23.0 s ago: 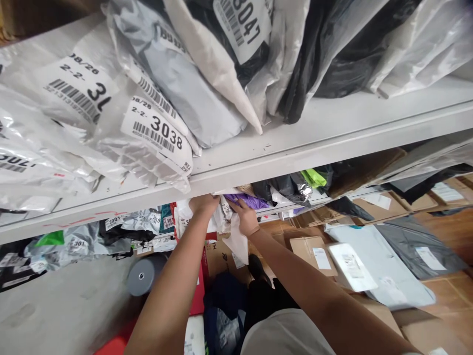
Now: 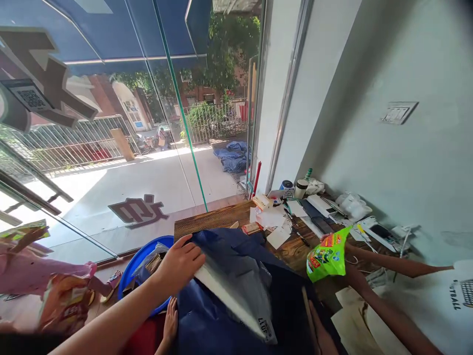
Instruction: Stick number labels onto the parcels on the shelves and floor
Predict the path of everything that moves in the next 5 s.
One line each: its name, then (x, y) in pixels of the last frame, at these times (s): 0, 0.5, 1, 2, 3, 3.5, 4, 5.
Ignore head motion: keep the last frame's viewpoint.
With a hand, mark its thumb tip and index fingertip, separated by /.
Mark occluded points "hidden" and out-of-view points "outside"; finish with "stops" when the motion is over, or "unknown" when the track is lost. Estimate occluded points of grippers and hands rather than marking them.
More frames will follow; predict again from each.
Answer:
white plastic parcel with labels: (238, 289) (229, 256) (248, 288) (242, 287) (240, 283) stops
smartphone: hidden (327, 281) (280, 312) (273, 305) stops
left hand: (200, 257)/(199, 262) (224, 262)/(223, 264) (241, 293)/(237, 291) (236, 293)/(234, 294) (235, 290)/(232, 291) stops

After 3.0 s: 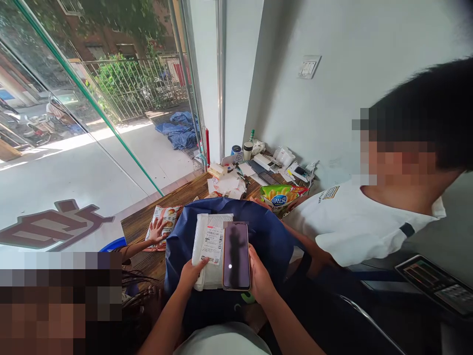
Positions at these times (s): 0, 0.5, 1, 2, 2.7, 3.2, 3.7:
smartphone: (236, 255) (236, 256) (236, 258) (238, 257) (237, 256) (233, 282) (220, 267)
left hand: (207, 257)/(206, 259) (207, 257)/(206, 258) (206, 257)/(206, 258) (207, 257)/(205, 257) (208, 256)/(206, 257) (214, 264)/(209, 260) (216, 269)/(210, 260)
right hand: (248, 245)/(238, 241) (245, 250)/(240, 240) (232, 289)/(235, 243) (239, 257)/(238, 242) (246, 247)/(240, 242) (244, 261)/(227, 266) (233, 251)/(219, 249)

